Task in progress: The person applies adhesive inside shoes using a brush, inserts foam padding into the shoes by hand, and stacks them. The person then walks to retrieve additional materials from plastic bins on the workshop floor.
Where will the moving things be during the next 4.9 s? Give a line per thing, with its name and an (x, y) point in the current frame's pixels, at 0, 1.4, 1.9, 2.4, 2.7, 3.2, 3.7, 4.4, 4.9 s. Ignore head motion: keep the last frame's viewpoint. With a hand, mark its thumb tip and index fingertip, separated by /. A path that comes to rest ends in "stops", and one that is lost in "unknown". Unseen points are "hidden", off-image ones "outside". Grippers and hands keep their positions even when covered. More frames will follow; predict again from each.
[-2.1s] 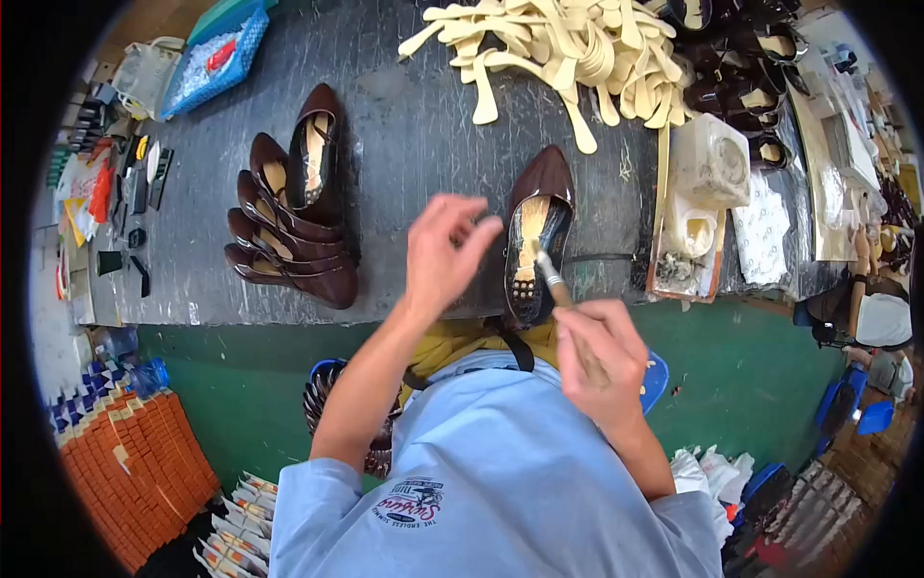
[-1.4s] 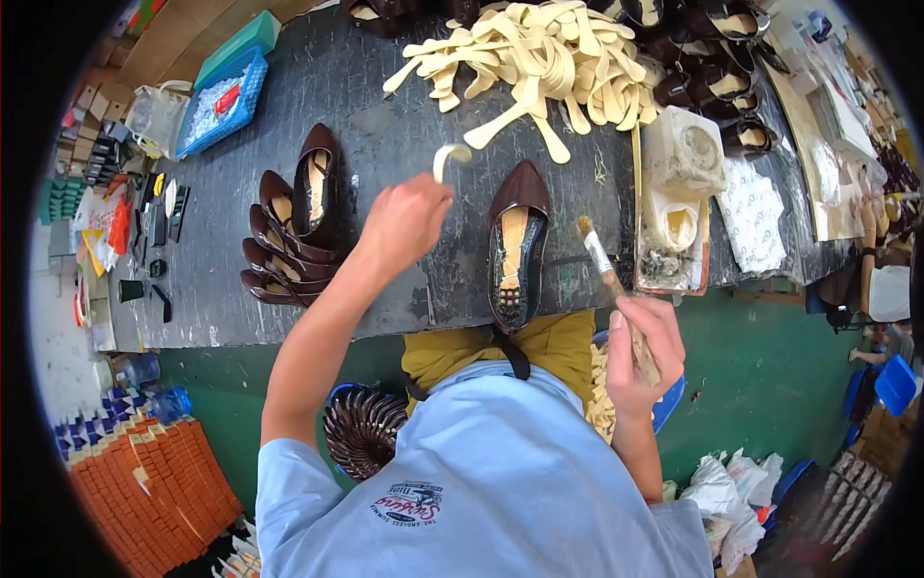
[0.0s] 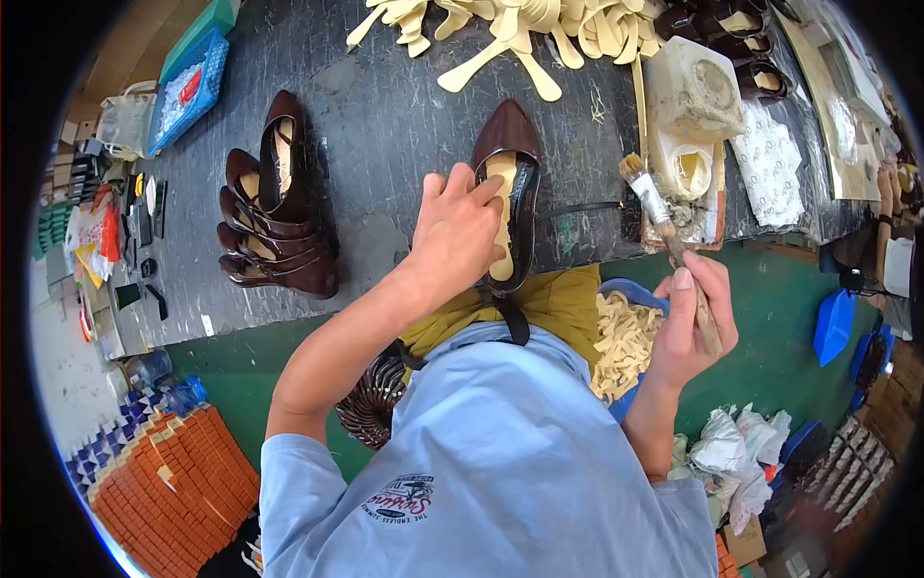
wooden-handled glue brush: (668, 238) (703, 230) (724, 269) (700, 203) (700, 221) (733, 228) (737, 210) (748, 194) (743, 209)
brown pointed shoe: (508, 195) (481, 177) outside hidden hidden hidden hidden hidden hidden
brown pointed shoe: (286, 156) (286, 156) (286, 156) (278, 150) (312, 134) (494, 210) (504, 208) (500, 209) (495, 206)
cream foam pad: (500, 217) (487, 168) hidden hidden hidden hidden hidden hidden hidden
left hand: (492, 255)/(493, 211) (486, 276)/(465, 251) outside (293, 176)/(276, 177) (326, 142)/(321, 142) (487, 216)/(495, 194) (504, 219)/(526, 202) (490, 271)/(471, 223) (512, 313)/(462, 241)
right hand: (682, 273)/(686, 253) (709, 250)/(712, 228) (730, 292)/(731, 274) (711, 226)/(715, 202) (713, 247)/(717, 222) (750, 248)/(749, 235) (738, 206)/(739, 202) (752, 186)/(749, 191) (770, 191)/(761, 197)

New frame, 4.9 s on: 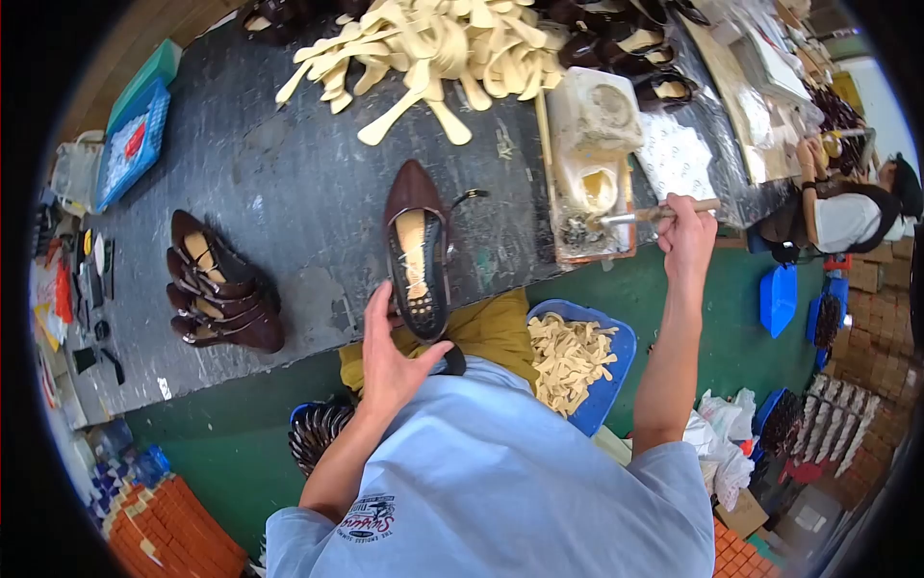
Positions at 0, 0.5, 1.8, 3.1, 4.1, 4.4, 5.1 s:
wooden-handled glue brush: (650, 214) (428, 260) (405, 243) (430, 304) (573, 266) (598, 261) (575, 258)
cream foam pad: (388, 117) (388, 117) (388, 117) (388, 117) (345, 166) (400, 349) (412, 270)
left hand: (445, 344)/(390, 283) (442, 345)/(386, 283) (444, 346)/(389, 284) (439, 346)/(388, 280) (320, 176)/(323, 164) (386, 313)/(393, 304) (412, 268)/(403, 244)
right hand: (674, 192)/(666, 199) (429, 268)/(427, 254) (421, 274)/(402, 253) (444, 327)/(431, 313) (582, 297)/(586, 282) (606, 277)/(608, 261) (590, 281)/(591, 263)

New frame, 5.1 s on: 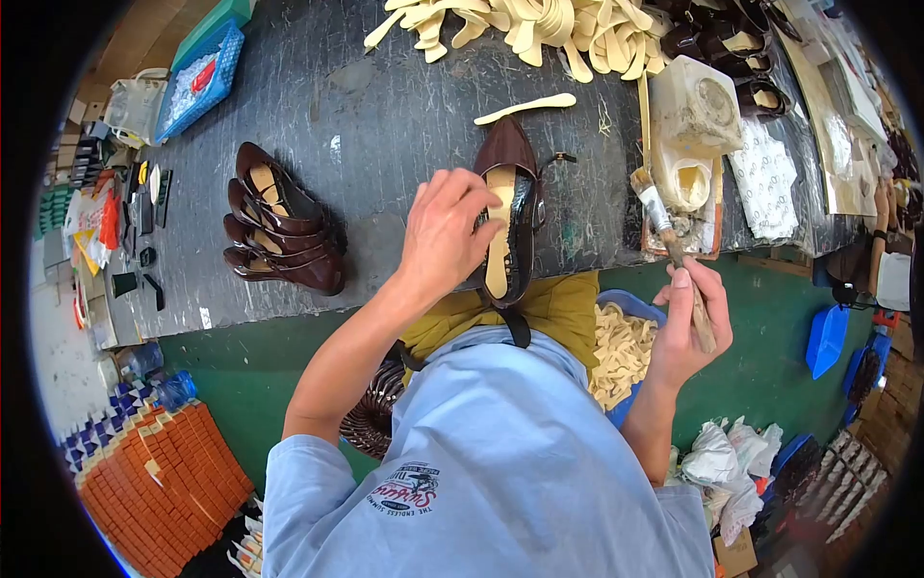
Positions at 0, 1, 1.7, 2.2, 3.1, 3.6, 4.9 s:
wooden-handled glue brush: (671, 249) (682, 250) (693, 235) (724, 277) (677, 226) (715, 240) (747, 212)
brown pointed shoe: (507, 211) (506, 209) (502, 197) outside hidden hidden hidden
brown pointed shoe: (276, 189) (276, 189) (276, 189) (276, 189) (331, 151) (454, 177) (490, 204)
brown pointed shoe: (261, 220) (261, 220) (261, 220) (261, 220) (296, 137) (297, 182) (297, 182)
brown pointed shoe: (258, 244) (258, 244) (258, 244) (258, 244) (268, 152) (266, 169) (266, 169)
brown pointed shoe: (260, 269) (260, 269) (260, 269) (260, 269) (247, 181) stops
cream foam pad: (498, 231) (503, 224) (496, 218) outside hidden hidden hidden
left hand: (498, 229)/(492, 203) (492, 278)/(490, 227) (510, 298)/(486, 267) outside (300, 195)/(291, 156) (425, 169)/(414, 175) (504, 297)/(453, 212)
right hand: (681, 275)/(686, 257) (690, 275)/(693, 258) (703, 258)/(704, 244) (733, 297)/(733, 282) (689, 248)/(688, 232) (718, 257)/(722, 241) (762, 193)/(752, 201)

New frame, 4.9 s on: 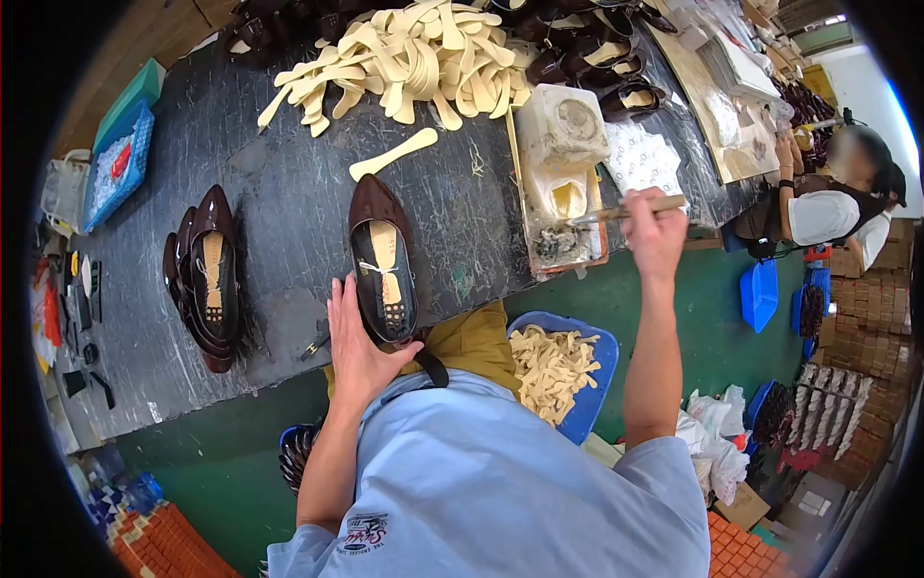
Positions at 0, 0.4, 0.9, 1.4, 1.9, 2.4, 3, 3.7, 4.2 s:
wooden-handled glue brush: (621, 212) (546, 239) (382, 276) (408, 304) (387, 284) (385, 261) (414, 333) (489, 286) (516, 272)
cream foam pad: (394, 153) (394, 153) (394, 153) (394, 153) (394, 153) (394, 153) (394, 153) (400, 150) (336, 174)
left hand: (413, 344)/(351, 277) (415, 341)/(352, 281) (416, 340)/(352, 280) (416, 339)/(354, 280) (417, 341)/(354, 280) (422, 339)/(358, 280) (421, 337)/(359, 281) (351, 176)/(361, 168) (307, 191)/(310, 166)
right hand: (632, 191)/(624, 201) (594, 222)/(579, 230) (389, 287)/(384, 273) (402, 305)/(408, 307) (393, 297)/(382, 287) (377, 258)/(380, 248) (416, 333)/(415, 326) (495, 317)/(493, 298) (525, 300)/(527, 282)

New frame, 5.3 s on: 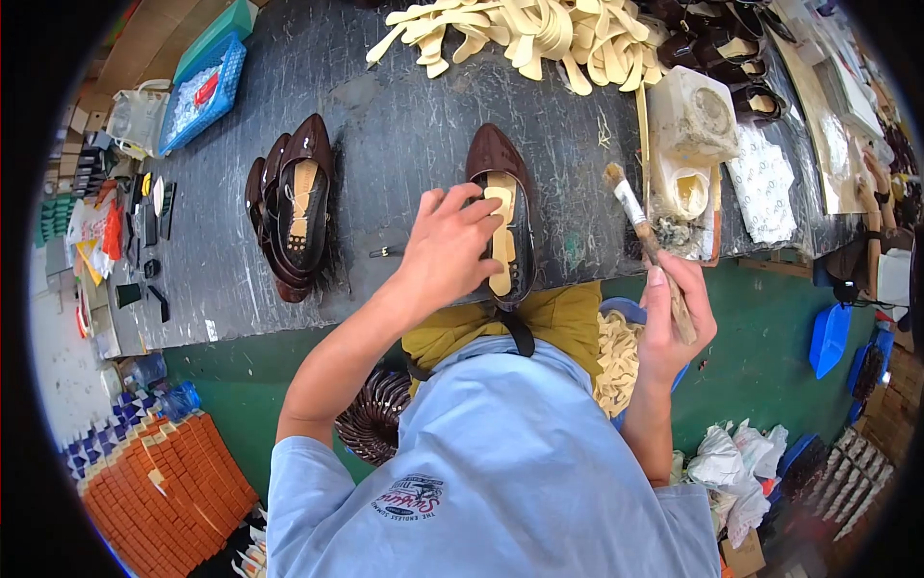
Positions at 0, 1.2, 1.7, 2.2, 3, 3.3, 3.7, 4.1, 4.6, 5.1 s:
wooden-handled glue brush: hidden (649, 245) (655, 249) (687, 255) (715, 269) (703, 215) (699, 227) (737, 226) (749, 207) (698, 223)
brown pointed shoe: (303, 195) (303, 195) (303, 195) (303, 195) (303, 195) (302, 185) (417, 187) (502, 211) stops
left hand: (492, 259)/(498, 220) (497, 278)/(501, 213) (495, 278)/(499, 216) (538, 311)/(505, 269) (439, 118)/(412, 76) (285, 205)/(273, 196) (385, 185)/(376, 180) (415, 219)/(411, 209) (473, 259)/(462, 201) (509, 314)/(471, 223)

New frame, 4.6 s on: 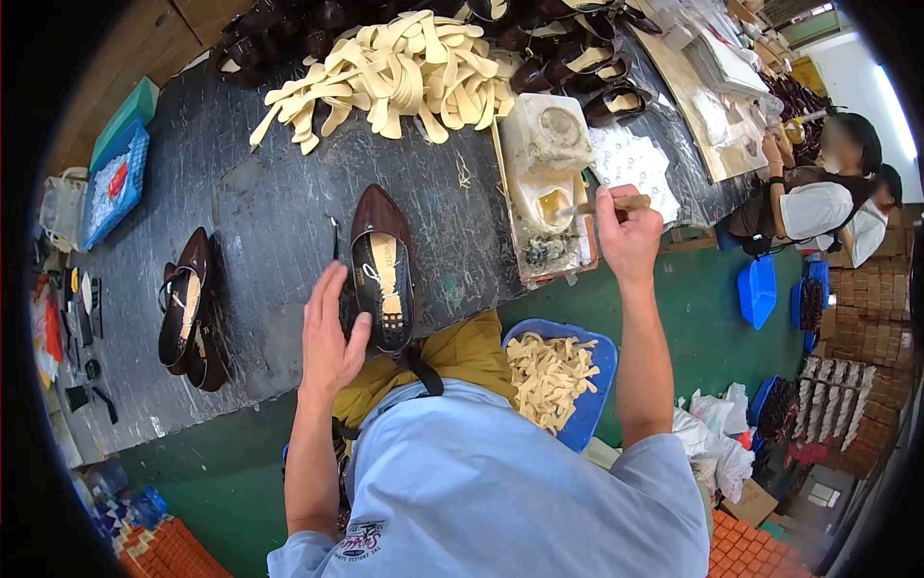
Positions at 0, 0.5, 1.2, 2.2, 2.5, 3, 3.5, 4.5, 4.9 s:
wooden-handled glue brush: (606, 205) (560, 235) (398, 306) (373, 263) (388, 277) (391, 315) (442, 295) (512, 276) (512, 273)
brown pointed shoe: (383, 269) (383, 271) (378, 269) (374, 272) (373, 272) (368, 274) (359, 270) (387, 271) (384, 270)
cream foam pad: hidden hidden (279, 159) (279, 159) (279, 159) (279, 159) (294, 128) (389, 299) (384, 294)
left hand: (361, 318)/(341, 268) (407, 360)/(354, 286) (404, 356)/(352, 286) (408, 358)/(356, 288) (412, 356)/(358, 290) (414, 357)/(355, 288) (312, 153)/(302, 144) (386, 264)/(387, 260) (391, 292)/(387, 266)
right hand: (603, 191)/(603, 201) (596, 215)/(583, 224) (411, 316)/(406, 305) (382, 286)/(372, 272) (385, 278)/(386, 274) (400, 333)/(392, 322) (456, 325)/(449, 309) (527, 303)/(524, 286) (526, 298)/(525, 282)

